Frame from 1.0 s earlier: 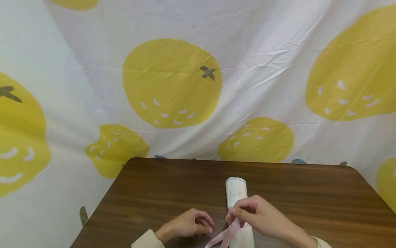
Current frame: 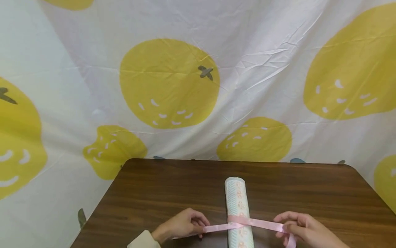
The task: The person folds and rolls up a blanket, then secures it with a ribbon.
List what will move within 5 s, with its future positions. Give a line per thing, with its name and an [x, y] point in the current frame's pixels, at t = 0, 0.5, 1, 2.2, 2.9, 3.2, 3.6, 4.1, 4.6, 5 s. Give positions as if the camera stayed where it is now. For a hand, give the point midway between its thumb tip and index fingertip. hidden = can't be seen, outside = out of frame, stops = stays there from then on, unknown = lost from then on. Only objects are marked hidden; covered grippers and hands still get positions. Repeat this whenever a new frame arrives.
left hand: [210, 224] [206, 225] [206, 225] [239, 205] [242, 210] [243, 212] [242, 212] [241, 208] [241, 207] [236, 205]

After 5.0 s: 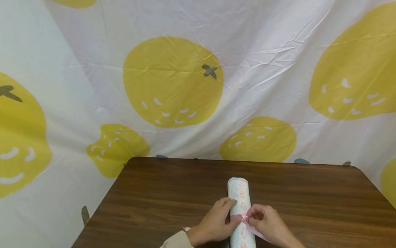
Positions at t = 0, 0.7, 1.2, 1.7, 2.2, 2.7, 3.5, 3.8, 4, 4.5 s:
left hand: [239, 205] [229, 214] [227, 217] [227, 218] [227, 218] [226, 217] [230, 222] [229, 218] [227, 217] [222, 217]
right hand: [245, 214] [245, 212] [248, 211] [252, 218] [254, 216] [257, 209] [253, 200] [261, 202] [266, 206] [272, 218]

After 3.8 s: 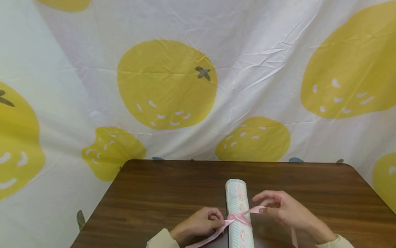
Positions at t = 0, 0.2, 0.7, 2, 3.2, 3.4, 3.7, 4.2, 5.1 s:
left hand: [225, 218] [223, 217] [218, 217] [224, 218] [230, 209] stops
right hand: [256, 201] [261, 204] [267, 217] [268, 220] [271, 215] [269, 206] [259, 195] [237, 185] [218, 187]

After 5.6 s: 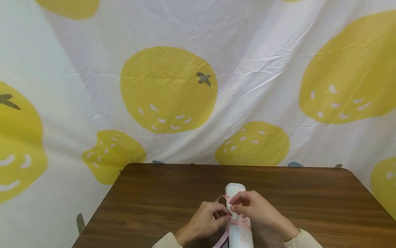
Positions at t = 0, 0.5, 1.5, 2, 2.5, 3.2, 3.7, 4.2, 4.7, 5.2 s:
pink satin ribbon: [236, 222] [229, 219] [231, 215] [231, 215] [230, 217] [233, 221] [233, 222] [233, 222] [234, 224] [233, 225]
left hand: [230, 212] [230, 212] [226, 194] [222, 198] [217, 217] [236, 239] unknown
right hand: [230, 202] [229, 214] [231, 214] [231, 213] [232, 212] stops

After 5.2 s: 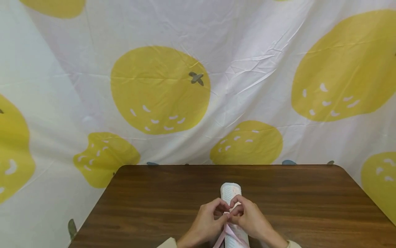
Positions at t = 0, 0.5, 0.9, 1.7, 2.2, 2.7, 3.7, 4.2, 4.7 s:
left hand: [230, 207] [230, 206] [231, 209] [234, 219] [232, 217] [231, 215] stops
right hand: [228, 209] [231, 218] [234, 222] [236, 215] [234, 216] [232, 213] [234, 215] [233, 217] [234, 213]

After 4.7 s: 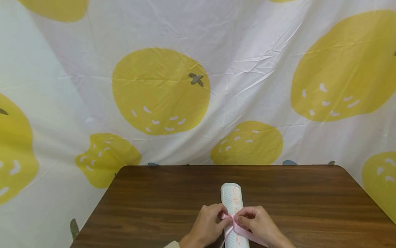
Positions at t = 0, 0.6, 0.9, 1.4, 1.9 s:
left hand: [230, 212] [226, 210] [224, 210] [221, 212] [220, 214]
right hand: [234, 213] [237, 210] [241, 208] [248, 213] [251, 219]

